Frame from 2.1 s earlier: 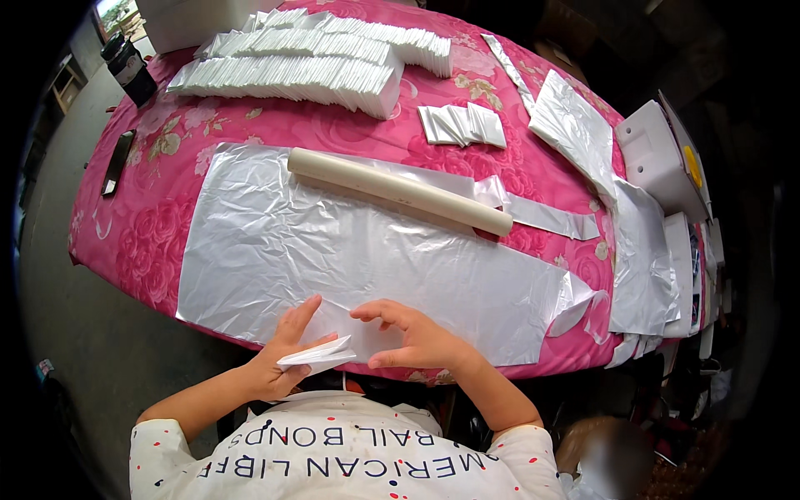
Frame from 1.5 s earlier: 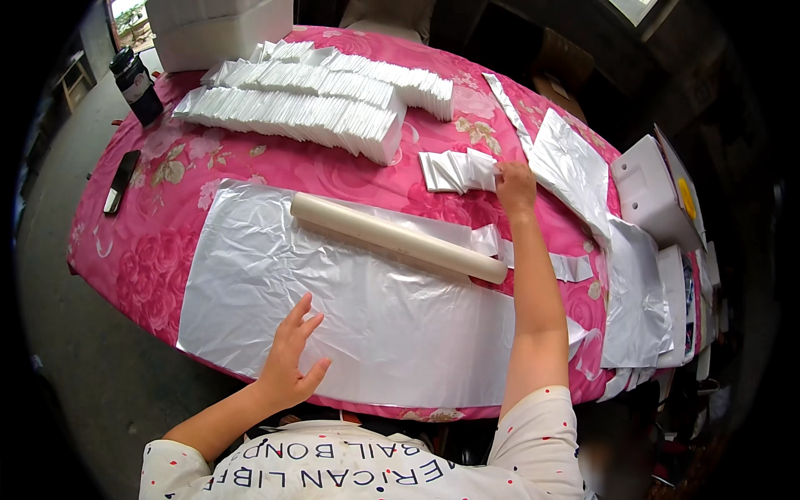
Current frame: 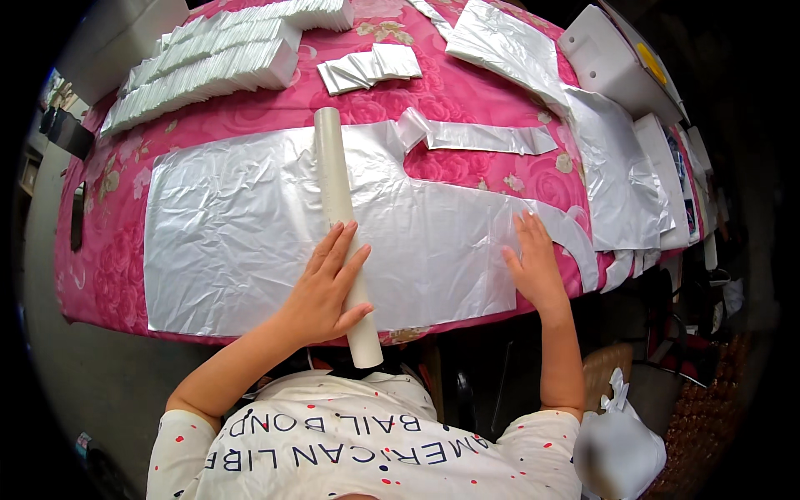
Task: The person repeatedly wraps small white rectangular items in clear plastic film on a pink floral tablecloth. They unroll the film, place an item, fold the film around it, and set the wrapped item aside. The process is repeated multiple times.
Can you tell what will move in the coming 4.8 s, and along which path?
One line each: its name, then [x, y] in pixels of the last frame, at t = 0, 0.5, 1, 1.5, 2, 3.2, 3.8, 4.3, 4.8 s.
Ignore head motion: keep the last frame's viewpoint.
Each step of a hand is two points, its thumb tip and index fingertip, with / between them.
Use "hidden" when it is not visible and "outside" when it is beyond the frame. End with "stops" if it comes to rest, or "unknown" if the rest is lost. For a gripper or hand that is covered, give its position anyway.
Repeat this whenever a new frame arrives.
cream plastic tube: [345, 237] [328, 217] [328, 217] [328, 217] [328, 217] [328, 217] [328, 217] [348, 234] [346, 240]
thin white plastic apron sheet: [344, 231] [344, 231] [344, 231] [344, 231] [344, 231] [344, 231] [344, 231] [298, 211] [290, 224]
right hand: [508, 252]/[522, 216] [434, 231]/[456, 190] [431, 225]/[453, 183] [368, 125]/[383, 106] [417, 142]/[419, 128] [463, 216]/[480, 182] [554, 225]/[564, 210] [562, 226]/[565, 223] [400, 277]/[405, 265]

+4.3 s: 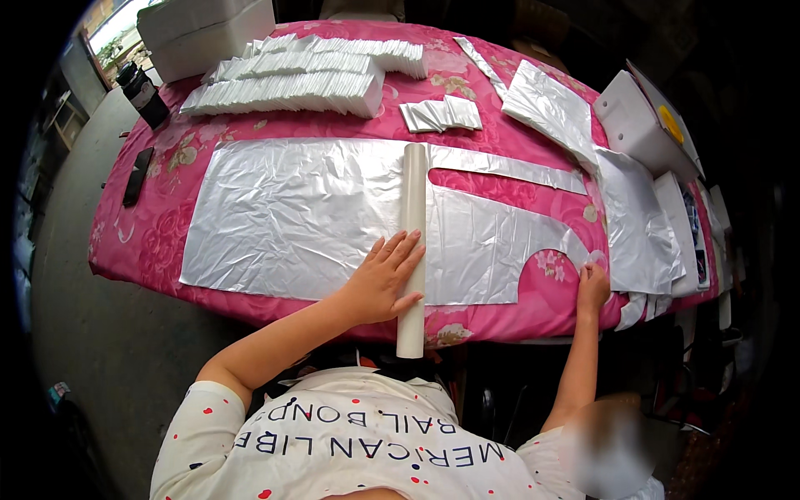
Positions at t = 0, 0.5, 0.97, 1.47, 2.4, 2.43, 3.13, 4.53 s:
cream plastic tube: [412, 247] [416, 248] [408, 249] [419, 252] [417, 246] [417, 246] [417, 246] [240, 236]
thin white plastic apron sheet: [369, 222] [373, 227] [334, 236] [313, 216] [319, 224] [319, 225] [316, 215] [242, 221]
left hand: [417, 294]/[422, 246] [441, 271]/[445, 255] [248, 243]/[249, 244] [378, 255]/[388, 221] [399, 274]/[401, 232] [401, 274]/[403, 232] [410, 271]/[409, 232] [177, 289]/[193, 280]
right hand: [585, 269]/[587, 267] [457, 281]/[463, 272] [406, 332]/[434, 320] [412, 344]/[431, 347] [519, 146]/[511, 139] [537, 150]/[530, 142] [248, 213]/[251, 194] [246, 252]/[236, 224]

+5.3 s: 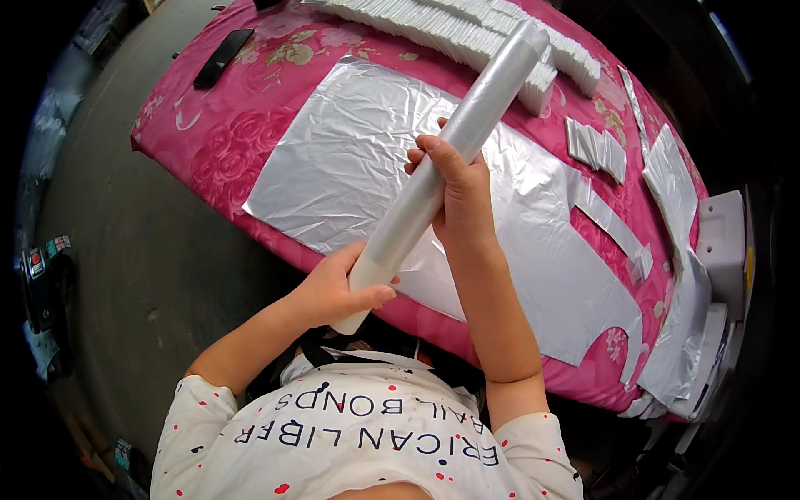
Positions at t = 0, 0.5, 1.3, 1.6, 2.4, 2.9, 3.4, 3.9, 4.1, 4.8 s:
cream plastic tube: [440, 175] [474, 239] [436, 287] [429, 298] [500, 262] [514, 253] [558, 281] [556, 196] stops
thin white plastic apron sheet: [452, 156] [502, 227] [476, 274] [518, 251] [515, 247] [517, 268] [517, 268] [517, 268] [517, 268] [499, 305]
left hand: [390, 295]/[397, 270] [438, 295]/[432, 281] [379, 344]/[397, 334] [345, 362]/[362, 346] [456, 339]/[497, 304] [449, 370]/[486, 329] [446, 367]/[486, 332] [442, 352]/[482, 341] [438, 352]/[468, 339] [467, 308]/[495, 276]
right hand: [431, 137]/[438, 122] [507, 189]/[508, 181] [539, 225]/[536, 232] [593, 209]/[588, 213] [559, 186]/[557, 189] [518, 282]/[527, 251] [567, 313]/[579, 286] [562, 220]/[566, 193] [547, 253]/[539, 230] [506, 300]/[504, 287]

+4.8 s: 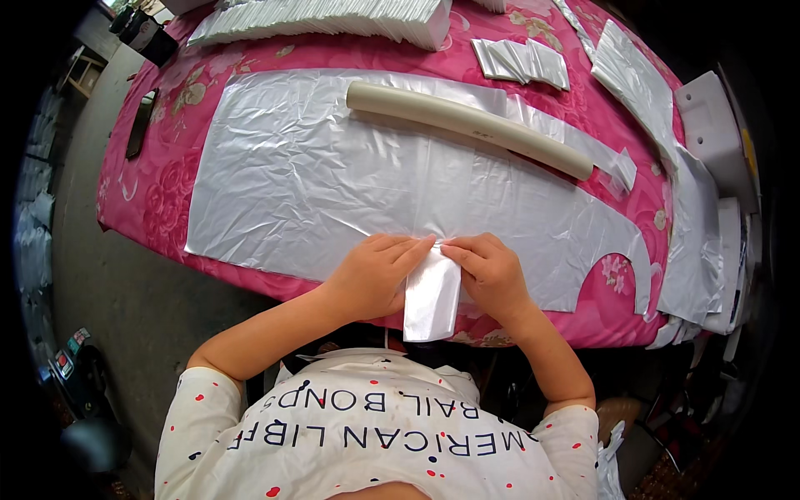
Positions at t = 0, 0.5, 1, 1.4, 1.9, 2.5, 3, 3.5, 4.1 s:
thin white plastic apron sheet: [432, 272] [448, 194] [445, 212] [445, 239] [441, 206] [445, 206] [438, 205] [308, 316] [549, 95]
left hand: [414, 281]/[432, 238] [440, 278]/[444, 216] [425, 247]/[436, 219] [420, 284]/[430, 264] [420, 234]/[402, 180] [459, 248]/[441, 175] [424, 252]/[410, 192] [328, 322]/[339, 316] [344, 308]/[349, 278]
right hand: [457, 261]/[447, 247] [456, 221]/[459, 227] [467, 222]/[457, 192] [470, 240]/[454, 225] [461, 220]/[460, 224] [456, 214]/[461, 223] [447, 218]/[454, 182] [297, 329]/[286, 270] [554, 95]/[551, 93]

